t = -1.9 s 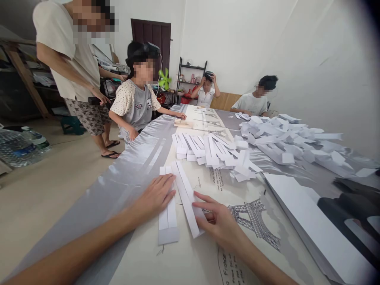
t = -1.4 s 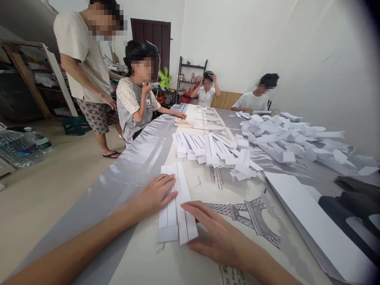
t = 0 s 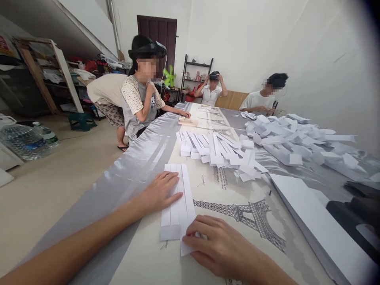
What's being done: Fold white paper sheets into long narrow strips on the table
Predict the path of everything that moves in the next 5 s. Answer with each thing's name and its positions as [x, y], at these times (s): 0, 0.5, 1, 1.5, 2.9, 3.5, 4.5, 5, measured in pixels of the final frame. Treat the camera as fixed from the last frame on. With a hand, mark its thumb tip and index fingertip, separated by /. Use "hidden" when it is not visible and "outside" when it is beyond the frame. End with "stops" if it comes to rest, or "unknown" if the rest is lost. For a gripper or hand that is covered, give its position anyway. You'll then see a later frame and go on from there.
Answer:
folded white paper strip: [186, 206] [187, 204] [187, 203] [187, 201] [187, 197] stops
left hand: [182, 193]/[182, 182] [182, 193]/[181, 182] [181, 193]/[181, 183] [182, 193]/[181, 183] [185, 238]/[178, 226] [188, 230]/[181, 228] [184, 230]/[179, 226] [186, 236]/[180, 225]
right hand: [194, 247]/[189, 251] [192, 239]/[188, 245] [189, 243]/[182, 248] [188, 233]/[189, 243] [182, 233]/[188, 222] [198, 227]/[196, 210] [203, 232]/[193, 234] unknown

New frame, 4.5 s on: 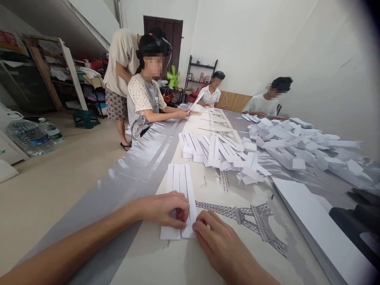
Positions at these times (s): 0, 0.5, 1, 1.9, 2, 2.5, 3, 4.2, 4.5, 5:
folded white paper strip: [188, 198] [189, 197] [190, 199] [193, 191] [194, 193] [193, 194] [193, 196] [190, 193] stops
left hand: [187, 230]/[182, 226] [189, 236]/[183, 225] [191, 244]/[182, 225] [192, 217]/[186, 222] [193, 221]/[187, 225] [195, 232]/[198, 232] [194, 231]/[195, 233] [193, 221]/[192, 225] [192, 220]/[190, 224] [192, 223]/[192, 224]

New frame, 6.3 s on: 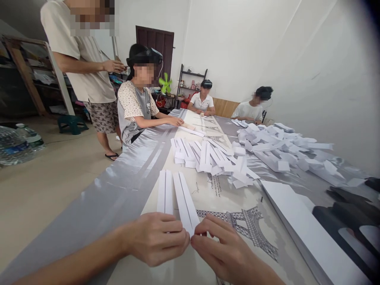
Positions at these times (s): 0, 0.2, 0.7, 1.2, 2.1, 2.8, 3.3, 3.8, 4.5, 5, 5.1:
folded white paper strip: [185, 203] [185, 203] [184, 204] [179, 205] [191, 189] [192, 195] [195, 186] [194, 181] [187, 190] [180, 215] [176, 232]
left hand: [184, 240]/[184, 243] [184, 237]/[183, 239] [184, 236]/[186, 238] [181, 229]/[188, 227] [164, 186]/[170, 186] [161, 182]/[172, 177] [157, 178]/[168, 174] [156, 164]/[163, 160] [164, 180]/[163, 181] [165, 218]/[165, 216] [172, 213]/[170, 218]
right hand: [201, 236]/[195, 248] [203, 236]/[196, 249] [202, 239]/[196, 251] [212, 238]/[201, 249] [224, 194]/[218, 191] [216, 193]/[211, 187] [220, 190]/[217, 195] [221, 189]/[218, 193] [223, 189]/[221, 201] [220, 192]/[215, 196] [216, 196]/[214, 207]

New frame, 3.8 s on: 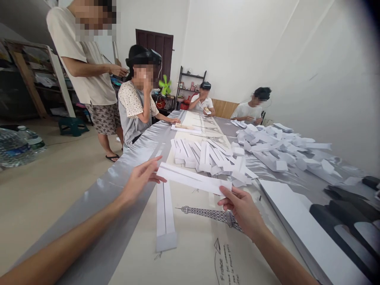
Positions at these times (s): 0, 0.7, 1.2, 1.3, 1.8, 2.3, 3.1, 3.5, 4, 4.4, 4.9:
folded white paper strip: [194, 180] [187, 188] [181, 213] [178, 229] [184, 258] [185, 259] [189, 259] [191, 258] [190, 258] [188, 256] [186, 254]
left hand: [157, 163]/[164, 160] [165, 179]/[164, 180] [167, 214]/[166, 213] [173, 210]/[172, 216] [188, 226]/[185, 233] [182, 232]/[182, 237] [178, 234]/[180, 238] [186, 231]/[178, 235] [189, 230]/[174, 235] [189, 225]/[173, 230] [189, 222]/[173, 229]
right hand: [220, 187]/[218, 192] [222, 187]/[220, 199] [219, 190]/[214, 195] [215, 194]/[213, 205] [187, 231]/[186, 243] [187, 229]/[190, 246] [187, 230]/[191, 244] [188, 228]/[192, 240] [189, 226]/[192, 238] [190, 223]/[195, 236] [192, 221]/[196, 233]

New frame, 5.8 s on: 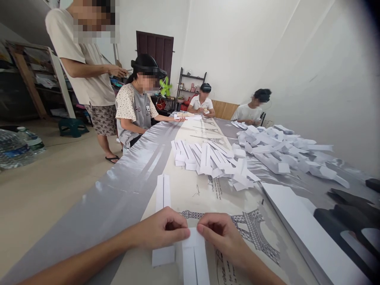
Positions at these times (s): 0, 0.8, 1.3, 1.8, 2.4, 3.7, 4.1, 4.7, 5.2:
folded white paper strip: [195, 261] [193, 264] [194, 260] [191, 216] [196, 200] [194, 187] [193, 183] [193, 183] [186, 190]
left hand: [193, 235]/[175, 241] [193, 238]/[173, 241] [194, 233]/[176, 239] [187, 222]/[182, 224] [180, 198]/[179, 203] [170, 180]/[171, 180] [171, 181]/[170, 175] [170, 182]/[169, 180] [162, 174]/[162, 172]
right hand: [196, 226]/[200, 240] [191, 239]/[198, 246] [193, 229]/[198, 241] [229, 189]/[226, 197] [233, 188]/[231, 197] [231, 189]/[229, 201] [231, 188]/[229, 201] [230, 189]/[229, 202] [212, 203]/[216, 219]

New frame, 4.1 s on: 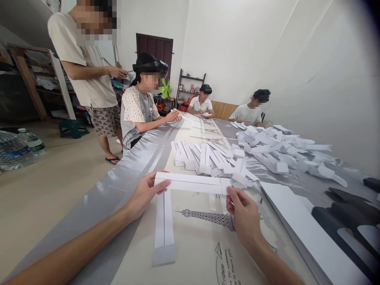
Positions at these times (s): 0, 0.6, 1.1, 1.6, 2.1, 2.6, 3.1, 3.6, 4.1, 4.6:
folded white paper strip: [193, 183] [193, 183] [186, 189] [176, 189] [176, 185] [175, 186] [176, 185] [178, 182] [221, 163] [221, 163]
left hand: [171, 181]/[170, 175] [170, 182]/[169, 180] [163, 174]/[162, 172] [172, 183]/[168, 197] [163, 174]/[159, 183] [171, 184]/[167, 193] [172, 185]/[172, 197] [171, 183]/[172, 194] stops
right hand: [229, 187]/[228, 200] [229, 188]/[227, 201] [211, 202]/[215, 217] [202, 209]/[207, 226] [205, 203]/[206, 219] [208, 202]/[204, 196] [210, 200]/[206, 194] [212, 198]/[208, 192] [228, 188]/[231, 177] [222, 188]/[238, 171]

